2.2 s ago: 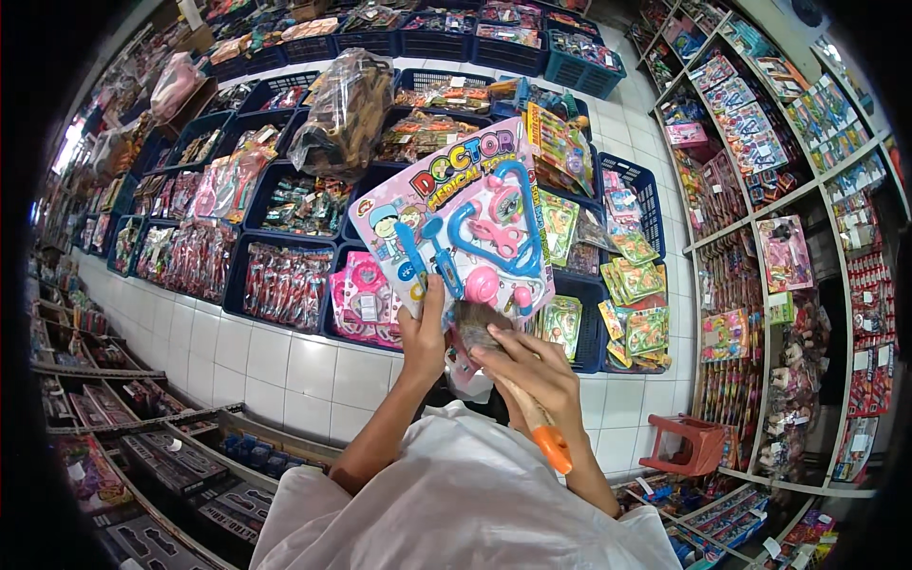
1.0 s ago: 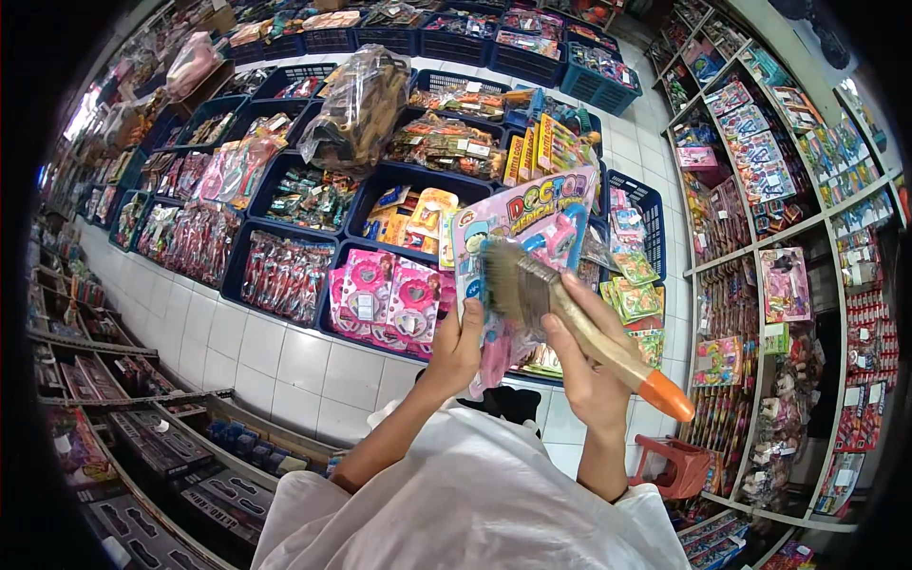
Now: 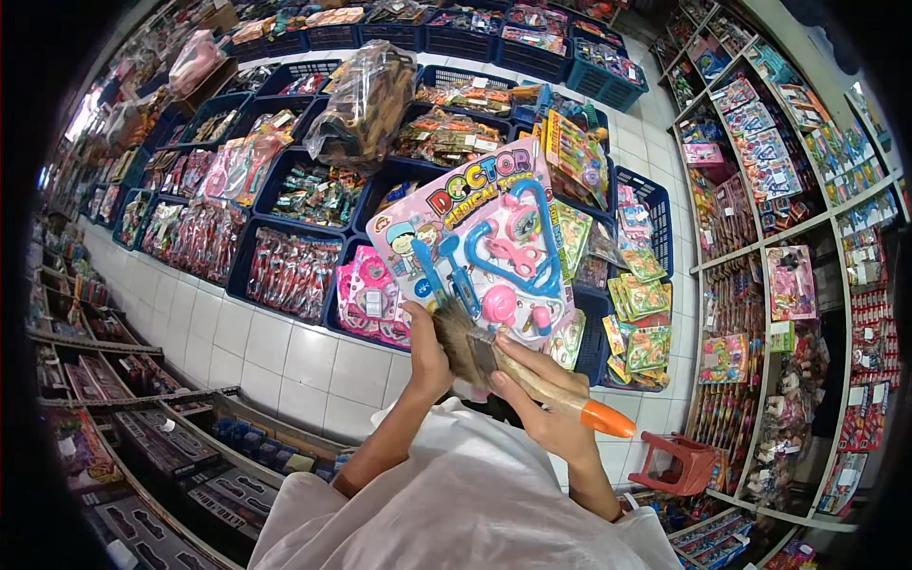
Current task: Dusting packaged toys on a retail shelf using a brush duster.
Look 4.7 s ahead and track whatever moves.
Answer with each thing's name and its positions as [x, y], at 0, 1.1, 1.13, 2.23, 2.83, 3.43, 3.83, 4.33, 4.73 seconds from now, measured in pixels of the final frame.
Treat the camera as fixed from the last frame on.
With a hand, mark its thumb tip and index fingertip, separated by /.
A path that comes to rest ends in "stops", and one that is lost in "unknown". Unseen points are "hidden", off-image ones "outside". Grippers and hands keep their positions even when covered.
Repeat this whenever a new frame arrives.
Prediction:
pink doctor toy set blister pack: [482, 254] [524, 279] [520, 284] [558, 253] [468, 330] [441, 371] [418, 387] [344, 394] [294, 411]
wide paintbrush with orange-tipped handle: [520, 373] [632, 308] [630, 312] [591, 333] [508, 273] [445, 277] [401, 293] [307, 319] [264, 327]
left hand: [408, 305]/[448, 284] [481, 337]/[491, 296] [481, 337]/[491, 296] [479, 336]/[483, 300] [447, 334]/[451, 324] [435, 360]/[430, 332] [415, 379]/[419, 365] [336, 397]/[334, 378] [301, 437]/[294, 424]
right hand: [503, 379]/[510, 340] [617, 323]/[652, 283] [621, 326]/[655, 286] [580, 354]/[603, 299] [501, 275]/[512, 231] [441, 282]/[450, 245] [397, 294]/[405, 259] [302, 321]/[302, 286] [256, 337]/[249, 308]

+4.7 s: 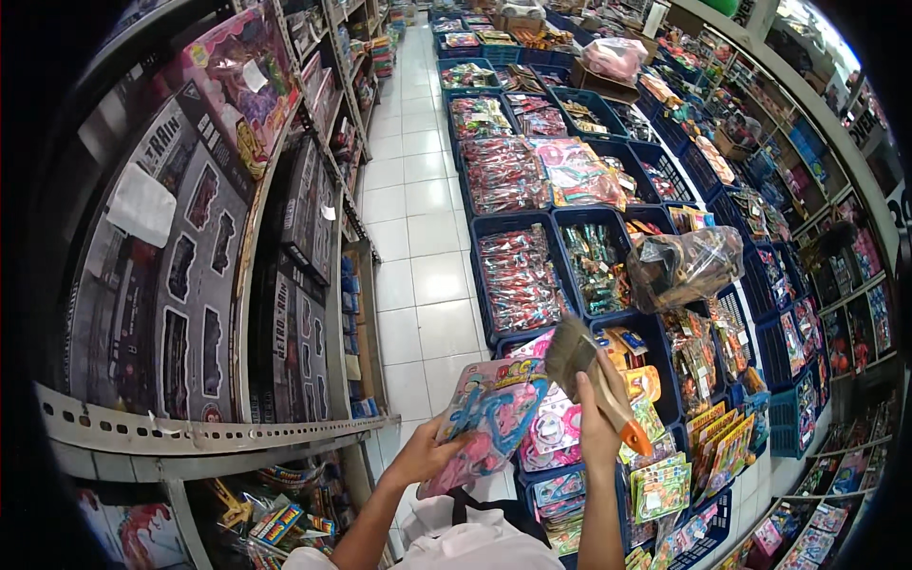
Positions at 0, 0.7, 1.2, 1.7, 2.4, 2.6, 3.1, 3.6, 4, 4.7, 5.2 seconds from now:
pink doctor toy set blister pack: [490, 418] [522, 455] [511, 477] [468, 521] [458, 532] [460, 533] [462, 512] [470, 537] [485, 529] [496, 564] [501, 543]
wide paintbrush with orange-tipped handle: [596, 382] [558, 501] [546, 536] [602, 506] [591, 506] [579, 520] outside [607, 515] outside [566, 554] [624, 516]
left hand: [469, 438]/[472, 419] [497, 504]/[497, 478] [481, 533]/[482, 519] [452, 544]/[448, 536] [439, 561]/[436, 549] [442, 564]/[440, 551] [440, 556]/[437, 545] outside/[441, 557] [465, 559]/[462, 532] outside/[490, 555] [479, 566]/[479, 544]
right hand: [584, 379]/[599, 352] [550, 518]/[559, 489] [538, 546]/[545, 527] [599, 516]/[631, 483] [584, 508]/[603, 476] [568, 523]/[589, 489] outside/[523, 569] [603, 519]/[621, 490] outside/[561, 562] [556, 563]/[575, 540] [626, 518]/[644, 491]

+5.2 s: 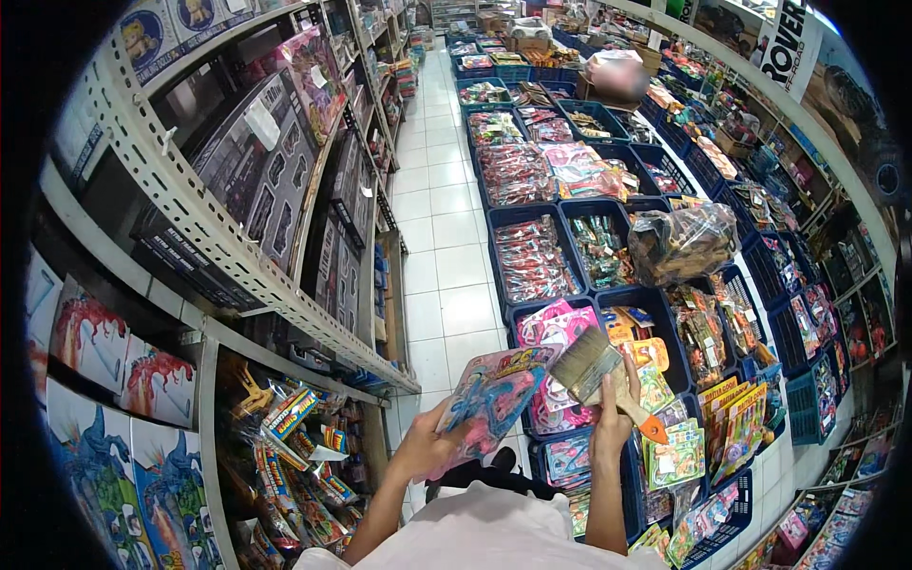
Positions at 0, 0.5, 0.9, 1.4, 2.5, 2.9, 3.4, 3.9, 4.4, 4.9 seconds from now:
pink doctor toy set blister pack: [492, 400] [486, 396] [462, 401] [485, 403] [408, 358] [413, 350] [405, 354] [391, 342] [377, 344] [356, 348]
wide paintbrush with orange-tipped handle: [608, 382] [540, 406] [592, 373] [595, 389] [543, 433] [519, 467] [535, 437] [542, 424] [524, 446] [511, 463]
left hand: [470, 425]/[471, 402] [469, 423]/[469, 394] [442, 429]/[439, 418] [464, 428]/[460, 426] [381, 390]/[369, 376] [386, 384]/[376, 373] [388, 393]/[375, 381] [380, 396]/[362, 382] [367, 390]/[354, 378] [359, 394]/[344, 383]
right hand: [610, 379]/[625, 359] [530, 422]/[541, 398] [587, 371]/[593, 351] [584, 399]/[586, 393] [535, 440]/[525, 431] [501, 480]/[486, 474] [517, 436]/[509, 426] [529, 425]/[523, 419] [513, 459]/[502, 455] [506, 467]/[490, 461]

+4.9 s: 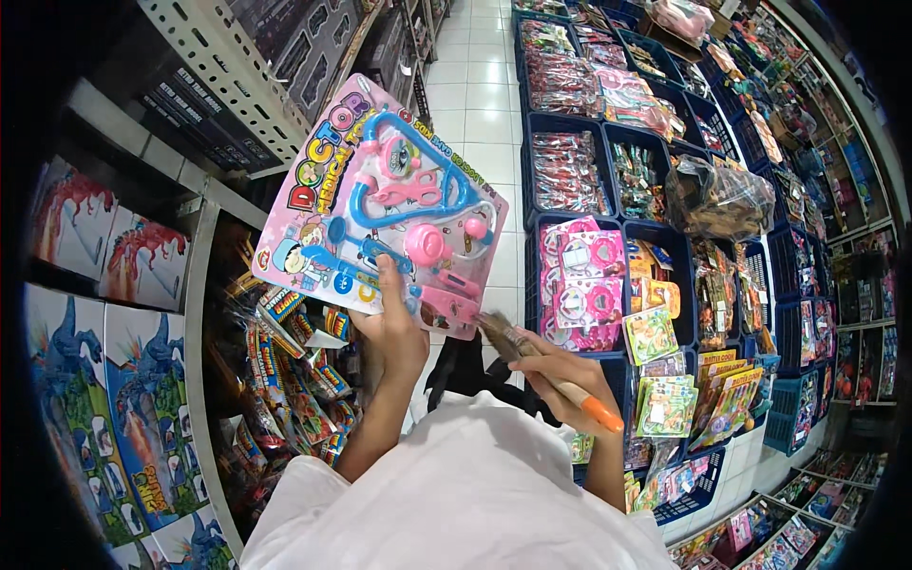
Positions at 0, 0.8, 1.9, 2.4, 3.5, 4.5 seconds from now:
pink doctor toy set blister pack: [388, 207] [387, 217] [551, 279] [558, 275] [559, 289] [526, 269]
wide paintbrush with orange-tipped handle: [544, 370] [533, 359] [594, 285] [577, 309] [607, 309] [570, 348]
left hand: [384, 262]/[365, 249] [371, 282]/[371, 258] [504, 291]/[520, 310] [492, 270]/[532, 276] [518, 291]/[530, 297] [467, 260]/[499, 273]
right hand: [536, 375]/[523, 365] [527, 364]/[513, 349] [585, 293]/[588, 280] [566, 311]/[565, 293] [588, 315]/[584, 300] [554, 349]/[550, 337]

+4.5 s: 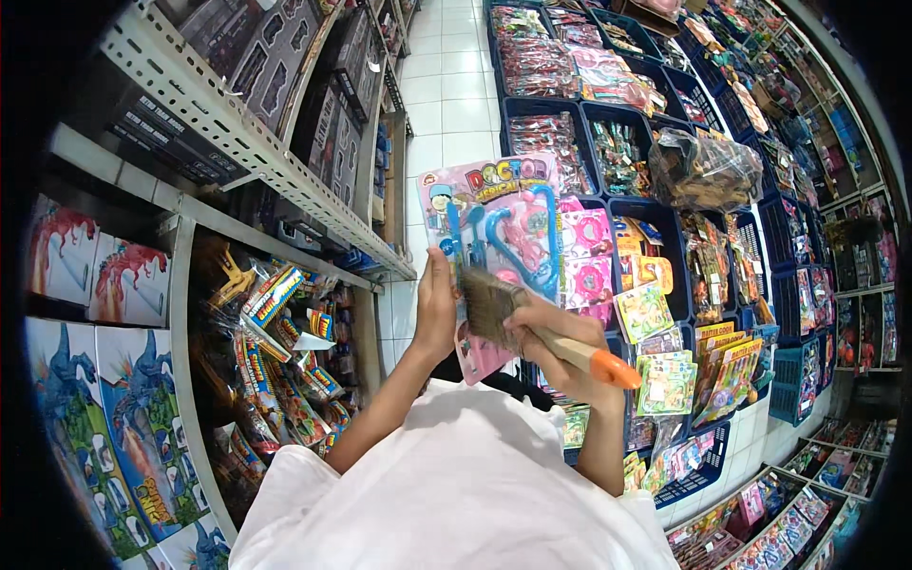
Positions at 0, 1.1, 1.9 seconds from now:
pink doctor toy set blister pack: [494, 254] [418, 225] [473, 249]
wide paintbrush with orange-tipped handle: [542, 332] [515, 372] [535, 374]
left hand: [432, 250]/[468, 260] [355, 242]/[384, 223] [420, 266]/[448, 260]
right hand: [526, 335]/[519, 322] [516, 385]/[504, 374] [526, 385]/[519, 374]

